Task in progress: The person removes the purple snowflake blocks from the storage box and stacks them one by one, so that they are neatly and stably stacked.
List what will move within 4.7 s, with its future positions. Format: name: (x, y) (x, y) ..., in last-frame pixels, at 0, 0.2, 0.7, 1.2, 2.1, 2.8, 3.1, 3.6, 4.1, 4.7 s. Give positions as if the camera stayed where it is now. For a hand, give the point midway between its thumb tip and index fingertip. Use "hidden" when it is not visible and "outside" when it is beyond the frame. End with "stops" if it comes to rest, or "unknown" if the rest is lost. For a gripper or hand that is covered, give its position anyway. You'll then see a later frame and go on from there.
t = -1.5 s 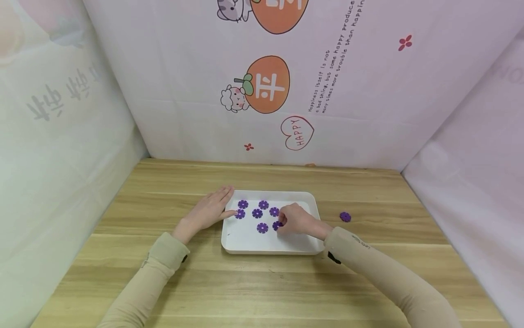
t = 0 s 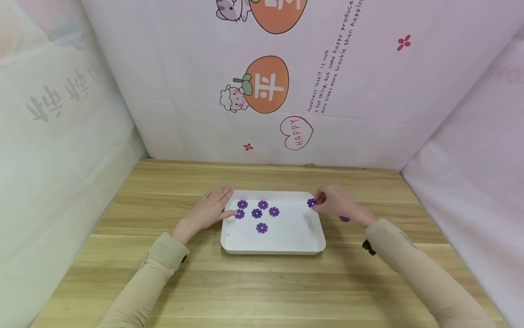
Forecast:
purple snowflake block: (312, 202) (318, 202) (329, 203) (337, 207) (343, 211) (343, 214) stops
right hand: (320, 206) (326, 206) (338, 207) (345, 210) (351, 216) (352, 217) (352, 218) (352, 217) (353, 216) (341, 205)

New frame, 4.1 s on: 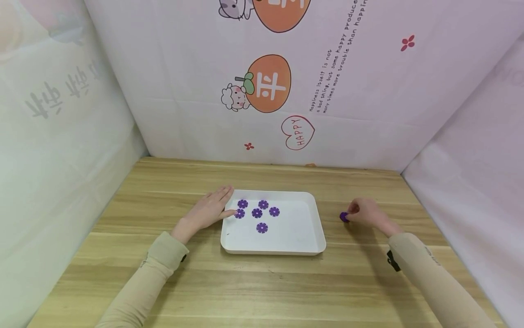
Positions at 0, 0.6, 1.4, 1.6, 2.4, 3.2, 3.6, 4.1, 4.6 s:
right hand: (353, 217) (342, 206) (312, 199) (307, 200) (291, 205) (283, 209) stops

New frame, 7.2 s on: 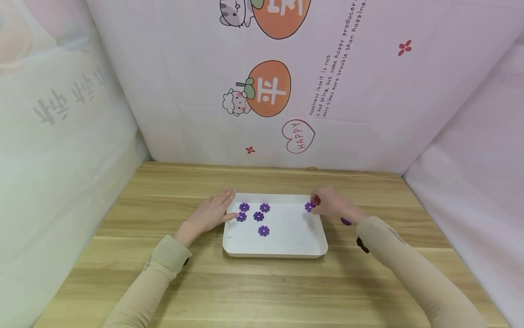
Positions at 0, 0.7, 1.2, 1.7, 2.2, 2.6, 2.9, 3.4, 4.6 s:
purple snowflake block: (309, 207) (327, 207) (338, 210) (344, 214) (346, 217) stops
right hand: (317, 209) (335, 209) (345, 212) (352, 216) (354, 219) (354, 220) (354, 220) (354, 220) (347, 209)

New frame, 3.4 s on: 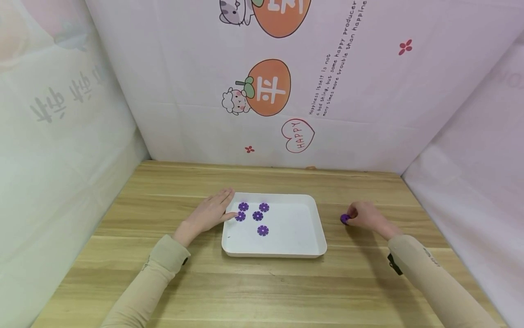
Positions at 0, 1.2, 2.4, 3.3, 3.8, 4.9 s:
right hand: (353, 220) (346, 209) (317, 205) (296, 212) (285, 219) (271, 231)

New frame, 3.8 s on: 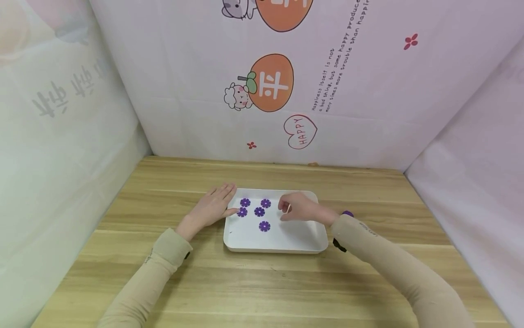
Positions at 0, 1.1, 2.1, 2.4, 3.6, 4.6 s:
purple snowflake block: (264, 226) (264, 226) (264, 226) (264, 225) (269, 224) (292, 212)
right hand: (287, 215) (273, 226) (273, 227) (273, 227) (277, 225) (301, 214)

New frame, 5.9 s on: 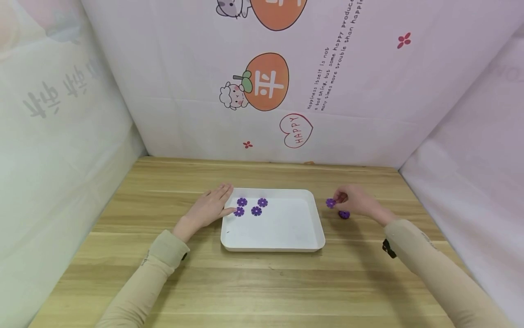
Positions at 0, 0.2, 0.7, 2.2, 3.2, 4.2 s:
purple snowflake block: (331, 202) (336, 204) (343, 208) (343, 211) stops
right hand: (340, 205) (345, 207) (351, 209) (352, 213) (348, 206) (321, 196)

